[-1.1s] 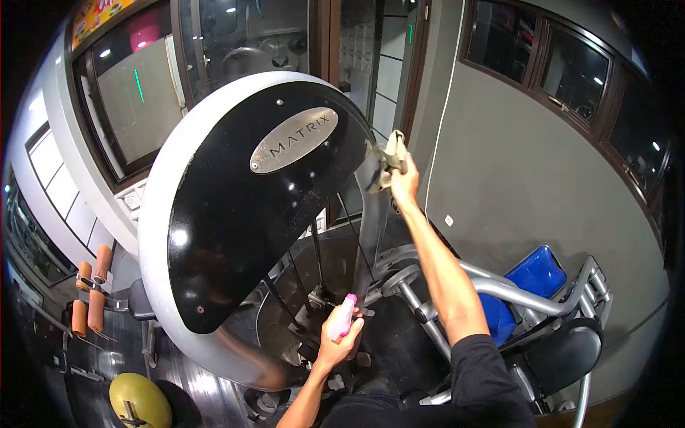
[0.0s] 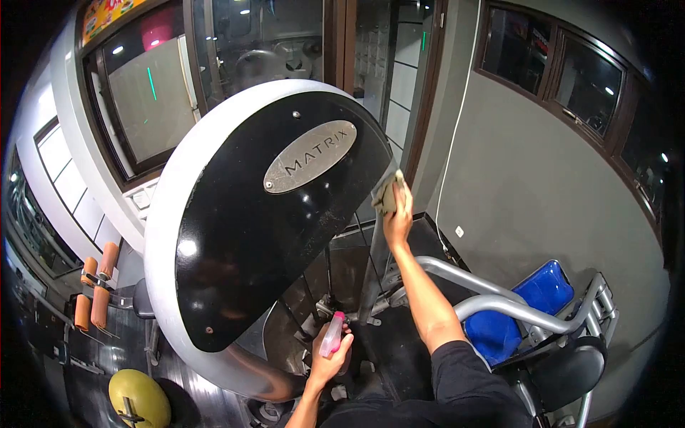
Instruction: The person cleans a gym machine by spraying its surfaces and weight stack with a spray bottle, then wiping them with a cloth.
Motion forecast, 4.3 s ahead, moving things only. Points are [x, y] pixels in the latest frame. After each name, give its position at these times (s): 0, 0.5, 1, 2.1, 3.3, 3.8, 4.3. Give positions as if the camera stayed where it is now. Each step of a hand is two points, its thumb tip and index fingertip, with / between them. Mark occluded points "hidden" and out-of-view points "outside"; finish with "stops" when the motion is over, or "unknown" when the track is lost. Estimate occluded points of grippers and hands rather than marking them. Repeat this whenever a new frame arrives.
pink spray bottle: [333, 336] [335, 332] [326, 334] [337, 333] [319, 342] [332, 342] [329, 355]
beige cleaning cloth: [387, 193] [403, 178] [395, 233] hidden [384, 245] [391, 215] [391, 271]
left hand: [350, 336]/[343, 324] [352, 332]/[345, 320] [346, 333]/[339, 325] [356, 335]/[349, 323] [337, 340]/[331, 333] [351, 341]/[344, 332] [348, 354]/[343, 340]
right hand: [395, 207]/[397, 183] [402, 191]/[415, 173] [394, 242]/[402, 224] [368, 209]/[358, 198] [393, 245]/[379, 242] [396, 234]/[393, 225] [395, 266]/[395, 265]

